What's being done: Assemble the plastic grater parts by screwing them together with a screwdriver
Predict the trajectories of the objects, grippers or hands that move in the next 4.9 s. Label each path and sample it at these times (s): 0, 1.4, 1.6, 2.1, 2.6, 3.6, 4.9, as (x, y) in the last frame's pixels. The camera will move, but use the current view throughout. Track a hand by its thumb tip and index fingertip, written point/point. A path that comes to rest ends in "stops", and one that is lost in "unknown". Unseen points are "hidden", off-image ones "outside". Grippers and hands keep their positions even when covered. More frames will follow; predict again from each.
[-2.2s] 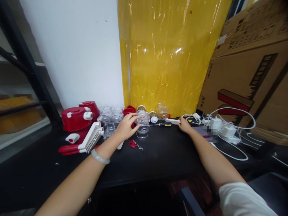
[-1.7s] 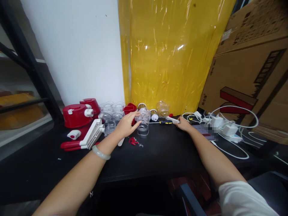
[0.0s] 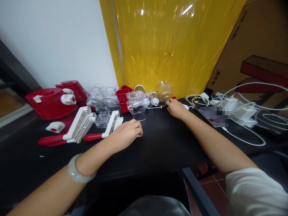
black and yellow screwdriver: (162, 107) (162, 107) (162, 107) (162, 107) (163, 109) (164, 109) (150, 111)
small metal screw: hidden hidden hidden hidden hidden (128, 114) (121, 111)
left hand: (140, 134)/(140, 137) (137, 127)/(137, 128) (138, 128)/(137, 129) (134, 126)/(134, 130) (133, 124)/(139, 120) (128, 115)/(127, 115) (121, 106)/(120, 114)
right hand: (167, 108)/(166, 105) (168, 109)/(167, 107) (168, 110)/(167, 107) (165, 111)/(165, 108) (169, 109)/(166, 107) (169, 114)/(168, 110) (162, 113)/(162, 111)

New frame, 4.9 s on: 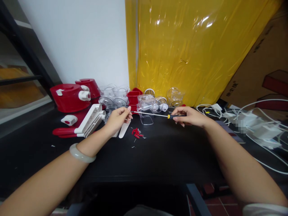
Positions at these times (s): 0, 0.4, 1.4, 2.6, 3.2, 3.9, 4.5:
black and yellow screwdriver: (167, 116) (168, 117) (168, 115) (183, 99) (188, 102) (185, 104) (184, 106)
clear plastic grater housing: (146, 107) (146, 107) (146, 107) (143, 105) (137, 103) (139, 106) (141, 107)
small metal screw: (132, 112) (132, 112) (133, 111) (154, 86) (158, 93) hidden hidden
left hand: (133, 107)/(130, 115) (133, 107)/(131, 116) (128, 104)/(130, 113) (145, 115)/(136, 101) (135, 111)/(135, 93) (135, 112)/(139, 96) (135, 113)/(141, 99)
right hand: (173, 120)/(172, 117) (173, 120)/(173, 118) (173, 120)/(173, 116) (190, 105)/(188, 101) (196, 104)/(193, 102) (193, 107)/(190, 104) (192, 108)/(188, 106)

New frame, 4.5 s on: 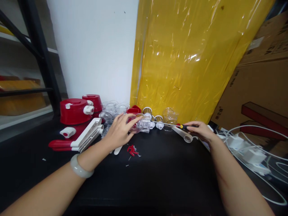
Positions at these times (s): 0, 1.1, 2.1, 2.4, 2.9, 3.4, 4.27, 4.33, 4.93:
black and yellow screwdriver: (179, 126) (177, 121) (171, 125) (171, 126) (170, 126) stops
clear plastic grater housing: (140, 124) (142, 127) (141, 131) (140, 131) (140, 131) (137, 130) stops
left hand: (134, 129)/(141, 117) (138, 134)/(142, 117) (138, 135)/(140, 119) (138, 134)/(140, 119) (137, 134)/(140, 119) (134, 132)/(137, 119) stops
right hand: (186, 128)/(183, 126) (187, 119)/(188, 116) (181, 121)/(183, 123) (183, 120)/(182, 125) (180, 122)/(181, 125) (179, 122)/(179, 126) (175, 122)/(177, 124) (176, 123)/(178, 125) (179, 121)/(180, 123)

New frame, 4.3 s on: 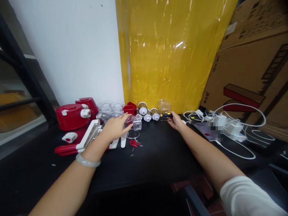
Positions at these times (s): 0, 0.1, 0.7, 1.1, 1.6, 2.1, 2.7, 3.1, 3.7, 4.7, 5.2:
right hand: (169, 112)/(171, 114) (170, 112)/(171, 114) (171, 110)/(173, 112) (171, 109)/(173, 113) (172, 108)/(173, 114) (171, 110)/(172, 112) (172, 109)/(171, 113) (173, 111)/(170, 112) (175, 110)/(171, 112) (174, 108)/(172, 113) (174, 111)/(171, 112)

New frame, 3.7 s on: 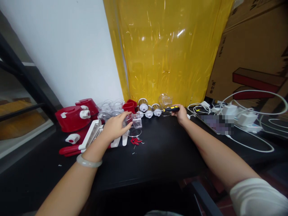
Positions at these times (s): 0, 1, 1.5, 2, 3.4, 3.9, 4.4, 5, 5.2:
black and yellow screwdriver: (164, 110) (164, 110) (164, 111) (164, 111) (164, 110) (171, 104) (181, 105) (184, 103) (179, 112)
clear plastic grater housing: (135, 123) (135, 123) (135, 123) (135, 123) (135, 123) (134, 119) (135, 114) stops
left hand: (131, 122)/(131, 113) (131, 122)/(131, 113) (131, 123)/(131, 113) (131, 122)/(131, 113) (132, 123)/(131, 113) (132, 122)/(129, 109) (134, 123)/(127, 105) (133, 122)/(125, 105) (134, 122)/(123, 107)
right hand: (177, 104)/(173, 106) (175, 102)/(174, 107) (176, 105)/(172, 106) (177, 104)/(173, 107) (175, 104)/(174, 107) (183, 100)/(183, 104) (196, 97)/(193, 100) (211, 90)/(203, 95) (170, 109)/(171, 107)

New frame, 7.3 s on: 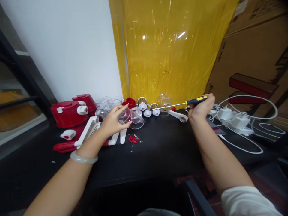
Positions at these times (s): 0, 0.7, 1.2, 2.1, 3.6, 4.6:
black and yellow screwdriver: (184, 104) (170, 106) (167, 108) (163, 109) stops
left hand: (131, 121)/(130, 104) (131, 122)/(131, 107) (130, 123)/(130, 108) stops
right hand: (211, 95)/(205, 98) (190, 97)/(186, 102) (184, 99)/(181, 104) (177, 106)/(172, 107) (174, 109)/(170, 108) (175, 108)/(170, 109)

